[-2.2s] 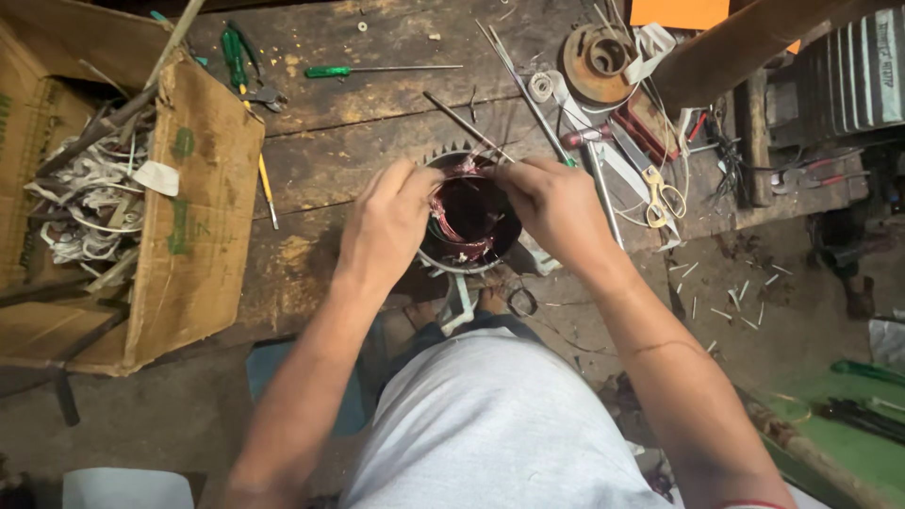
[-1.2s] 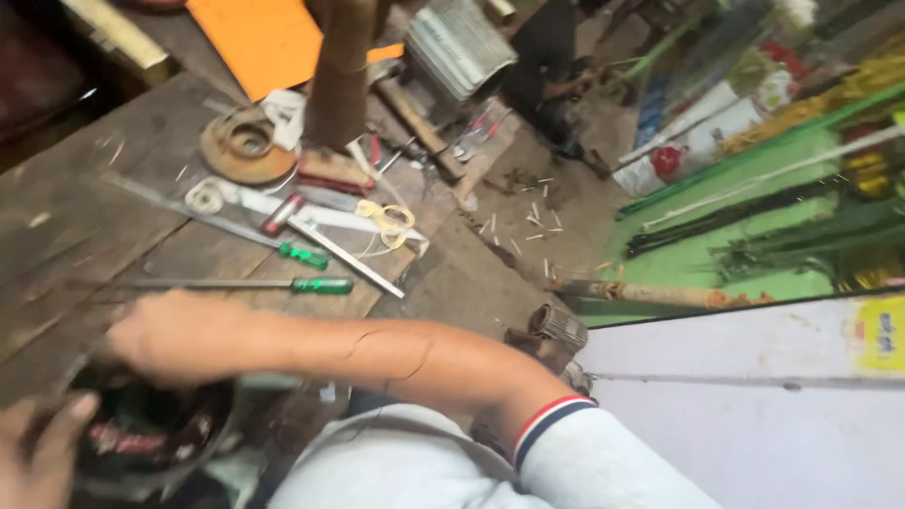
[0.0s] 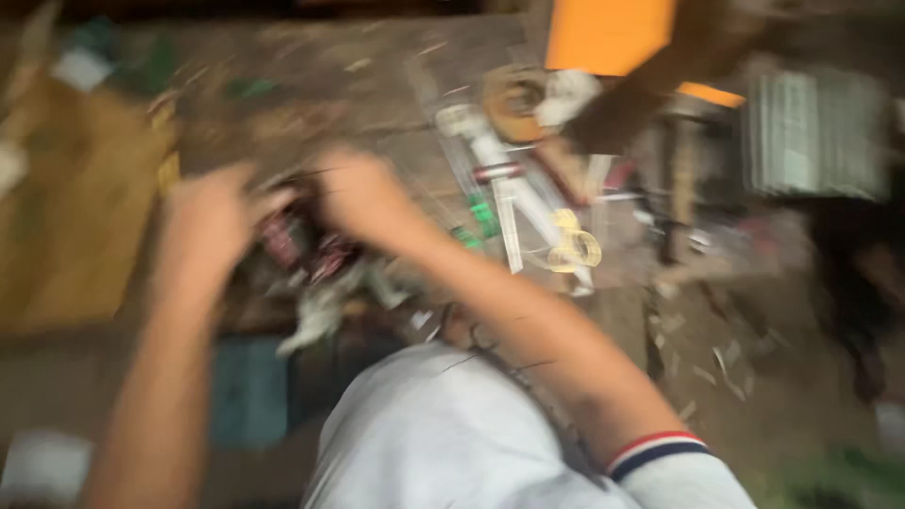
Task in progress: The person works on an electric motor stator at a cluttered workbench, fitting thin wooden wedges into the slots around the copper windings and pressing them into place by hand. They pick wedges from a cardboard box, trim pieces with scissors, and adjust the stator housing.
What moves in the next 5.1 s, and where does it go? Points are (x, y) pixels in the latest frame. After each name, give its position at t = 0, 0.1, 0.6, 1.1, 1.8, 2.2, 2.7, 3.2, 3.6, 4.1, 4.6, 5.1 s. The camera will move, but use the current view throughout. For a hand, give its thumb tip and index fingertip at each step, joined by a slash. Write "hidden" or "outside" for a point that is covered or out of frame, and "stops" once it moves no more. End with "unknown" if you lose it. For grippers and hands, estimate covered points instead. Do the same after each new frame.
motor stator with copper windings: (304, 233) (306, 234) (307, 241) (311, 233) (301, 234) (295, 232) (265, 245) (265, 245) (265, 245) (265, 245) (249, 240) (241, 238)
red-headed mallet with metal handle: (506, 212) (506, 212) (506, 212) (506, 212) (506, 212) (506, 212) (506, 212) (511, 220) (529, 193) (543, 218) (404, 221) (396, 256)
left hand: (284, 199)/(251, 183) (286, 199)/(259, 198) (288, 198)/(268, 212) (274, 197)/(270, 200) (280, 229)/(272, 218) (271, 232)/(273, 222) (183, 166)/(215, 169) (235, 340)/(242, 302) (376, 208)/(290, 147) (333, 198)/(323, 162) (272, 231)/(274, 199) (273, 235)/(272, 205)
right hand: (313, 197)/(299, 178) (305, 194)/(304, 182) (305, 197)/(307, 179) (353, 200)/(337, 185) (366, 218)/(353, 198) (366, 233)/(347, 192) (375, 219)/(375, 204) (508, 278)/(525, 255) (540, 240)/(542, 233) (567, 282)/(563, 218) (500, 281)/(427, 219) (474, 292)/(413, 264)

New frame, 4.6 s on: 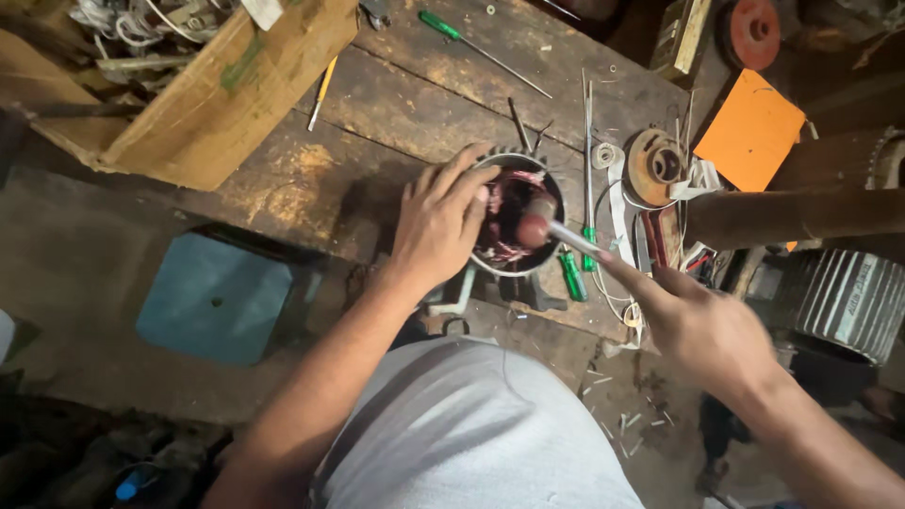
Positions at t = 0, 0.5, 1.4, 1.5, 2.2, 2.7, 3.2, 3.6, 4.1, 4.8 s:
red-headed mallet with metal handle: (573, 239) (541, 260) (665, 171) (559, 268) (707, 175) (580, 261) (537, 324) (597, 235) (585, 312) (592, 273)
left hand: (481, 200)/(493, 170) (477, 203)/(489, 175) (475, 215)/(499, 183) (477, 215)/(501, 185) (476, 221)/(500, 187) (480, 211)/(501, 184) (475, 209)/(497, 186) (475, 211)/(494, 189) (479, 209)/(500, 184) (478, 253)/(501, 160)
right hand: (659, 332)/(620, 255) (626, 331)/(580, 284) (666, 300)/(696, 228) (633, 342)/(640, 302) (684, 321)/(686, 295) (704, 378)/(649, 318) (618, 362)/(575, 334) (658, 347)/(659, 273) (624, 426)/(629, 379) (579, 368)/(586, 344)

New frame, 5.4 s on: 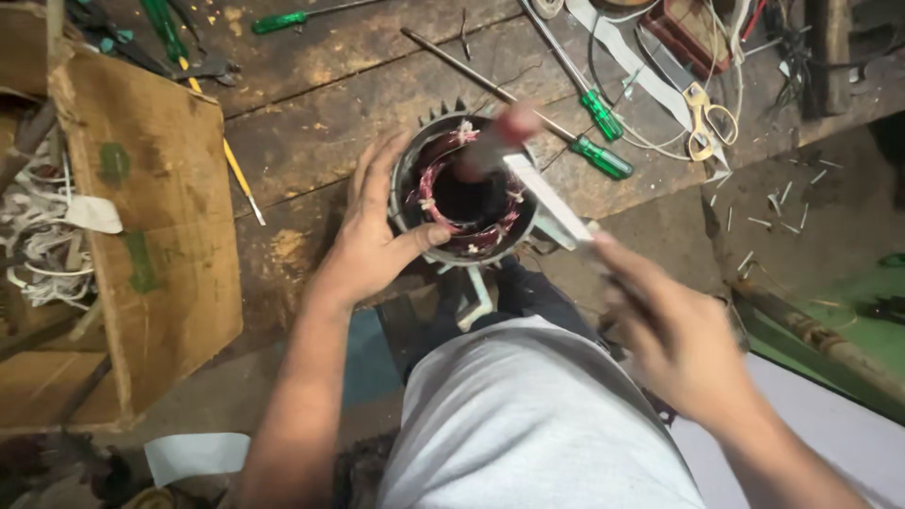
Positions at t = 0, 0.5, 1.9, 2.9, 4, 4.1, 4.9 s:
motor stator with copper windings: (465, 189) (458, 185) (483, 201) (424, 175) (432, 176) (430, 177) (460, 173)
red-headed mallet with metal handle: (540, 191) (570, 187) (651, 129) (616, 85) stops
large green-handled screwdriver: (509, 99) (509, 99) (509, 99) (509, 99) (528, 117) (512, 114) (542, 128)
left hand: (445, 234)/(400, 134) (442, 230)/(391, 128) (486, 73)/outside (365, 242)/(338, 211) (365, 222)/(354, 203) (364, 227)/(354, 203) (401, 255)/(390, 179)
right hand: (618, 306)/(607, 245) (619, 280)/(611, 220) (677, 178)/(692, 132) (640, 168)/(640, 123) (585, 198)/(549, 149) (552, 169)/(520, 112) (548, 192)/(547, 140)

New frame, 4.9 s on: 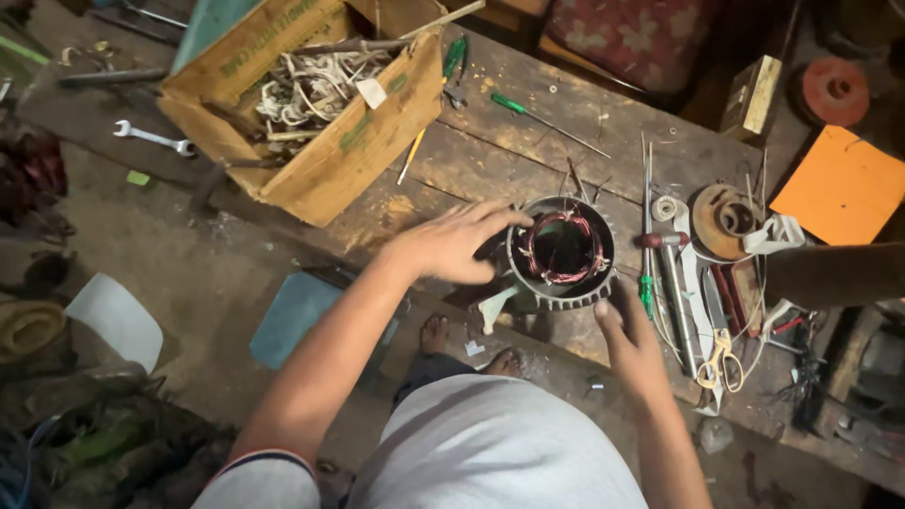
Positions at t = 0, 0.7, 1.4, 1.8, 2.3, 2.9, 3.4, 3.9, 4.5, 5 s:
left hand: (488, 264)/(524, 217) (467, 307)/(467, 295) (442, 209)/(441, 254) (552, 307)/(576, 298) (619, 285)/(622, 270) (619, 272)/(616, 254) (666, 261)/(656, 247) (530, 300)/(556, 278) (558, 311)/(571, 301) (590, 313)/(589, 304)
right hand: (599, 309)/(617, 284) (518, 287)/(521, 255) (661, 418)/(651, 413) (637, 320)/(656, 309) (663, 327)/(671, 324) (656, 272)/(652, 280) (723, 404)/(715, 391) (641, 286)/(637, 298) (599, 324)/(601, 314) (583, 325)/(590, 321)

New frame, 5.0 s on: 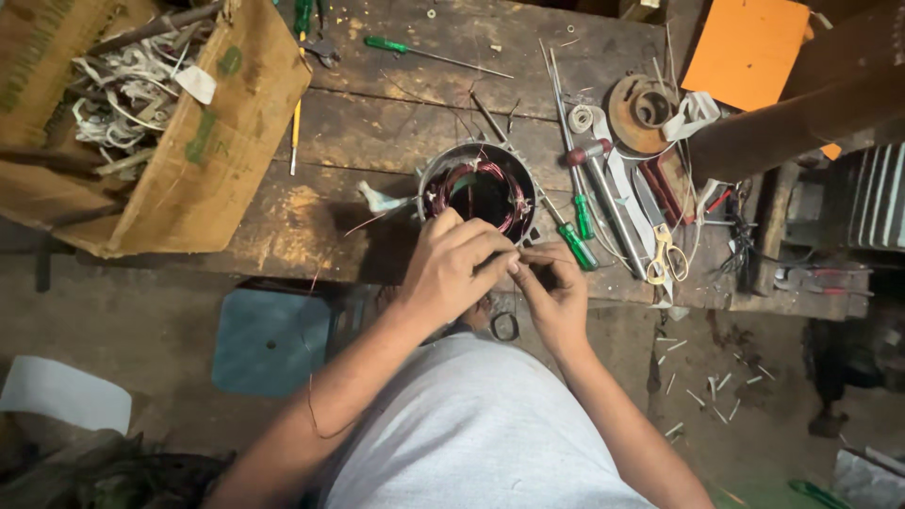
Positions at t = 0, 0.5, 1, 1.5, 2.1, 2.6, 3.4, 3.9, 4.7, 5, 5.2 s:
cardboard box: (149, 113) (149, 113) (149, 113) (256, 129) (250, 130) (247, 125) (245, 126) (219, 128) (260, 126) (256, 118) (253, 125)
bundle of white strips and scraps: (130, 96) (130, 96) (130, 96) (130, 96) (130, 96) (130, 96) (237, 130) (228, 87) (231, 115) (277, 96) (257, 75)
long pale bamboo stick: outside outside outside outside outside outside outside (338, 48) (277, 91) (277, 91) (314, 61)
left hand: (510, 260)/(507, 251) (485, 271)/(479, 246) (168, 215)/(136, 200) (272, 278)/(274, 238) (269, 277)/(272, 233) (260, 277)/(269, 232) (264, 274)/(271, 234) (259, 253)/(253, 214) (275, 275)/(283, 238) (268, 265)/(273, 223) (264, 265)/(272, 218)
right hand: (513, 268)/(519, 261) (543, 261)/(547, 255) (532, 318)/(537, 312) (455, 275)/(455, 262) (315, 193)/(297, 158) (303, 193)/(287, 146) (282, 219)/(274, 203) (316, 120)/(257, 74) (251, 202)/(240, 198) (279, 195)/(253, 197) (303, 131)/(276, 131)

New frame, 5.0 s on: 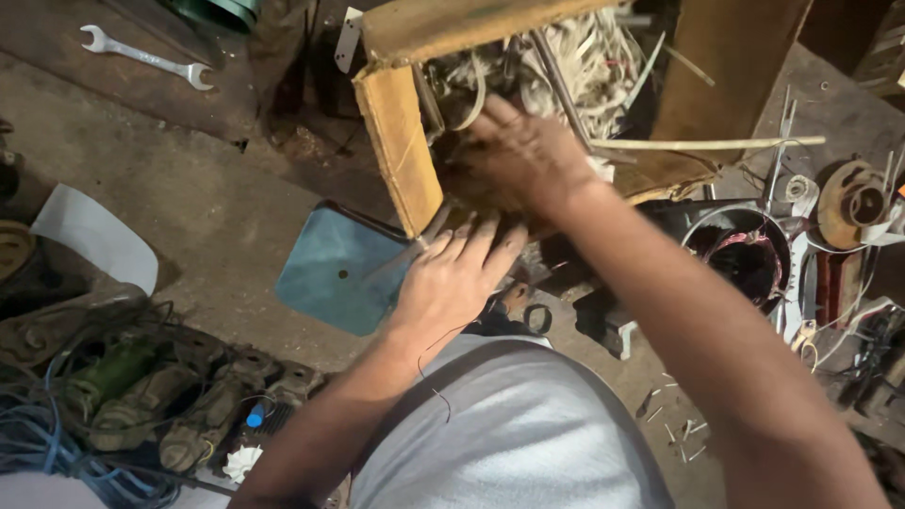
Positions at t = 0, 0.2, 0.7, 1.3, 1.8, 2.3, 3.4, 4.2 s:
cardboard box: (559, 106) (549, 112) (536, 122) (550, 109) (565, 103) (562, 90) (437, 51) (437, 51)
bundle of white strips and scraps: (552, 71) (550, 42) (578, 52) (557, 62) (550, 56) (562, 55) (499, 25) (499, 25)
long pale bamboo stick: (700, 144) (771, 120) (779, 139) (724, 124) stops
thin pale wedge strip: hidden hidden hidden hidden hidden hidden (661, 358) (708, 399)
left hand: (492, 260)/(517, 221) (486, 257)/(518, 215) (493, 258)/(519, 216) (502, 259)/(524, 209) (501, 251)/(526, 209) (495, 244)/(522, 200) (658, 362)/(669, 344) (691, 395)/(721, 389)
right hand: (495, 173)/(458, 160) (562, 121)/(526, 106) (587, 125)/(579, 112) (530, 140)/(523, 138) (505, 131)/(492, 131) (504, 141)/(492, 129) (668, 389)/(681, 378) (692, 401)/(708, 396)

